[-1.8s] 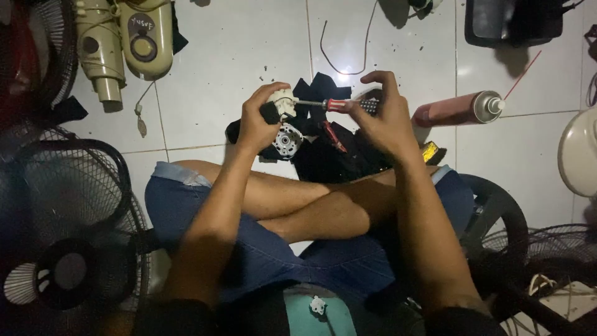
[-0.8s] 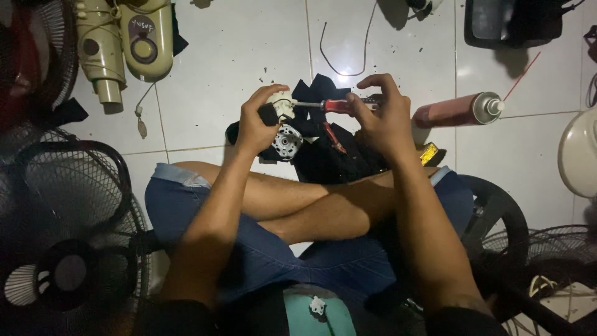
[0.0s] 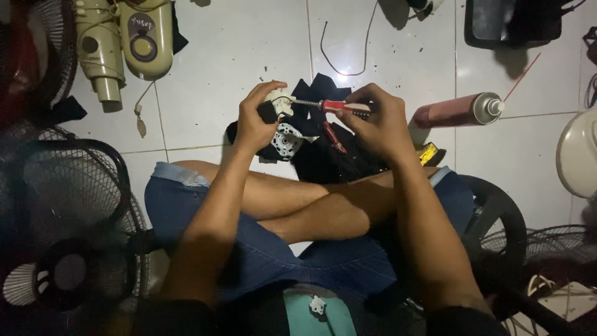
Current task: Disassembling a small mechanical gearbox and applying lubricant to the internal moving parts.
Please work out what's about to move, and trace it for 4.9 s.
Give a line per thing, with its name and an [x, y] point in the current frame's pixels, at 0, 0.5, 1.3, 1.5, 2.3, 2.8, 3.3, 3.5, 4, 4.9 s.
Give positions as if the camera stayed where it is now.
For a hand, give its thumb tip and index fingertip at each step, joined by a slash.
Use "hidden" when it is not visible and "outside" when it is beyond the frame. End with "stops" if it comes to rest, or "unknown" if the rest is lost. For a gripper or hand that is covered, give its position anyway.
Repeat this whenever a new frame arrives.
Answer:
red-handled screwdriver: [334, 106] [334, 109] [335, 113] [335, 113] [355, 92] [336, 103] [331, 107] [327, 110] [325, 113] [324, 105]
left hand: [277, 113]/[288, 84] [273, 116]/[288, 86] [281, 115]/[293, 91] [277, 116]/[294, 89] [295, 111]/[284, 86] [281, 105]/[276, 92] [282, 110]/[280, 93] [283, 111]/[280, 98] [282, 116]/[281, 101] [282, 115]/[276, 88]
right hand: [338, 115]/[349, 102] [346, 110]/[351, 106] [342, 112]/[348, 118] [345, 111]/[349, 119] [360, 95]/[376, 83] [339, 107]/[360, 95] [334, 113]/[354, 98] [330, 116]/[344, 104] [335, 123]/[334, 116] [337, 106]/[352, 92]

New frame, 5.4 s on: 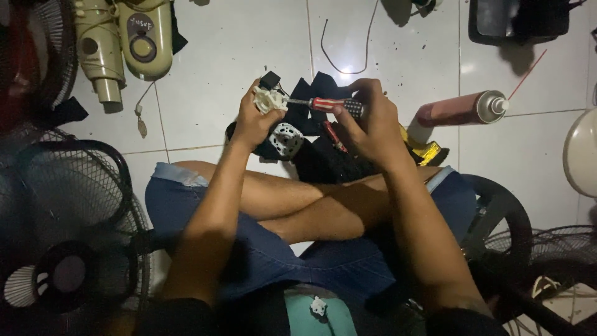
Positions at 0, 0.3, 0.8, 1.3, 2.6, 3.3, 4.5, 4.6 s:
white plastic gearbox: [270, 99] [269, 100] [269, 100] [269, 102] [282, 110] [278, 107] [273, 103] [272, 102]
left hand: [280, 114]/[275, 92] [281, 116]/[277, 92] [279, 115]/[275, 93] [282, 116]/[276, 91] [286, 119]/[285, 103] [283, 121]/[287, 101] [288, 115]/[282, 94] [290, 114]/[283, 94]
right hand: [335, 109]/[355, 88] [335, 109]/[354, 88] [332, 110]/[352, 93] [337, 101]/[358, 89] [337, 114]/[345, 106] [337, 111]/[345, 103] [328, 116]/[331, 108] [329, 115]/[331, 108]

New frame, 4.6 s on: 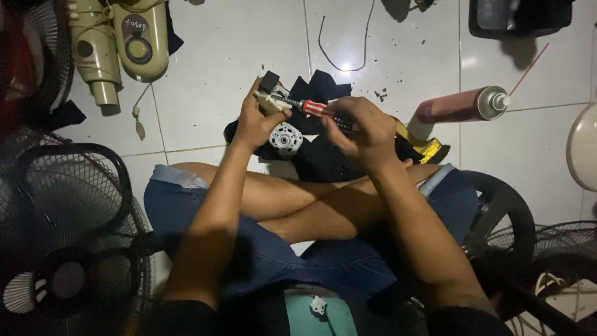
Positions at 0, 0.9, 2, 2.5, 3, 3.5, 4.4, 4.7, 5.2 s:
left hand: [288, 113]/[281, 92] [295, 110]/[273, 83] [293, 109]/[274, 84] [294, 111]/[276, 84] [293, 109]/[274, 82] stops
right hand: [327, 114]/[329, 106] [331, 109]/[336, 102] [323, 117]/[326, 108] [327, 119]/[348, 95] [326, 119]/[351, 85] [331, 119]/[352, 84] [339, 107]/[356, 85] [339, 106]/[357, 83] [328, 121]/[349, 88]

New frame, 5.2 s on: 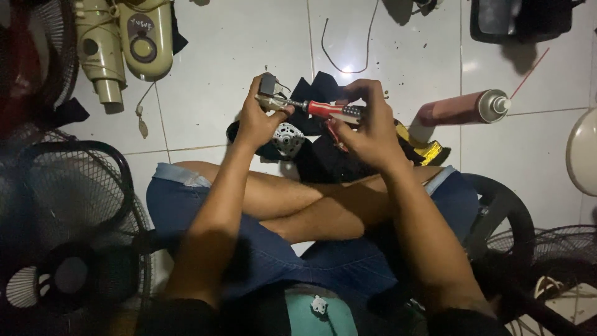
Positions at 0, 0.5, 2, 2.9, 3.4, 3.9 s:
white plastic gearbox: [273, 98] [275, 97] [277, 101] [299, 124] [302, 129] [304, 138]
red-handled screwdriver: [320, 109] [321, 107] [327, 111] [344, 113] [347, 122] [352, 133]
left hand: [294, 106]/[275, 80] [295, 106]/[277, 80] [295, 110]/[278, 80] [303, 133]/[285, 114] [300, 140]/[290, 115] [291, 141]/[292, 129]
right hand: [328, 122]/[349, 89] [332, 109]/[350, 87] [343, 106]/[353, 97] [313, 130]/[326, 118] [315, 131]/[331, 129] [317, 141]/[336, 143]

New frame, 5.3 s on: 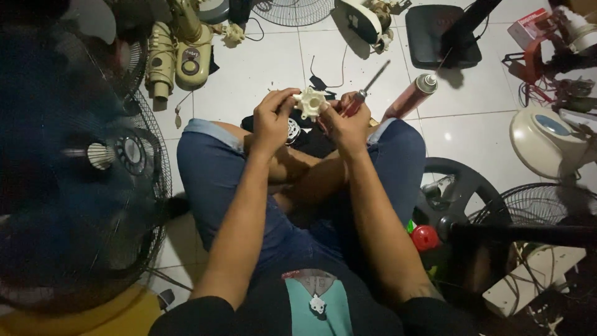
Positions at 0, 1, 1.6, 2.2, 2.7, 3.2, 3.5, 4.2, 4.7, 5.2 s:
white plastic gearbox: [311, 102] [308, 121] [301, 120] [304, 118] [305, 114] [305, 105] [298, 101] [287, 106] [293, 110] [306, 115]
red-handled screwdriver: [357, 100] [334, 87] [323, 87] [329, 76] [333, 54] [327, 31] [321, 34] [329, 93] [307, 73] [307, 73]
left hand: [292, 98]/[299, 91] [287, 116]/[296, 116] [292, 118]/[288, 112] [292, 119]/[291, 112] [289, 109]/[289, 128] [287, 97]/[290, 93] [306, 111]/[292, 93] [284, 118]/[283, 98] [287, 119]/[294, 103] [297, 129]/[295, 101]
right hand: [321, 105]/[341, 106] [322, 120]/[339, 114] [312, 121]/[330, 117] [316, 116]/[332, 112] [312, 114]/[329, 109] [312, 104]/[330, 102] [311, 107]/[326, 104] [337, 118]/[347, 114] [308, 109]/[307, 94] [309, 123]/[308, 107]

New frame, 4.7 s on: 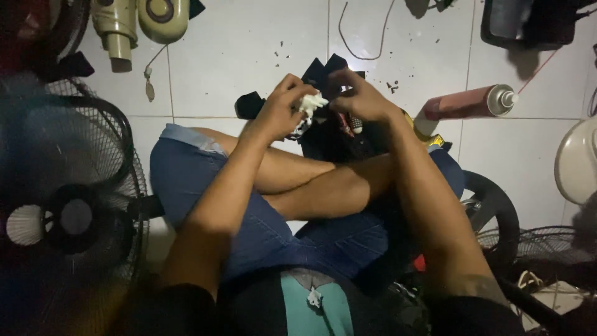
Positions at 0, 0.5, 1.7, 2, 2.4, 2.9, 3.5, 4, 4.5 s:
white plastic gearbox: [312, 103] [327, 108] [336, 98] [338, 96] [343, 89] [349, 89] [358, 80] [358, 85] [329, 95]
left hand: [302, 112]/[315, 95] [313, 129]/[317, 92] [298, 138]/[289, 104] [295, 135]/[294, 99] [309, 119]/[297, 110] [303, 119]/[300, 110] [292, 124]/[298, 105] [310, 105]/[299, 79] [329, 106]/[326, 79]
right hand: [332, 106]/[333, 77] [328, 119]/[330, 89] [337, 111]/[342, 74] [337, 109]/[344, 69] [345, 110]/[354, 63] [349, 114]/[363, 65] [371, 85]/[351, 64] [375, 84]/[353, 76] [347, 84]/[332, 100]

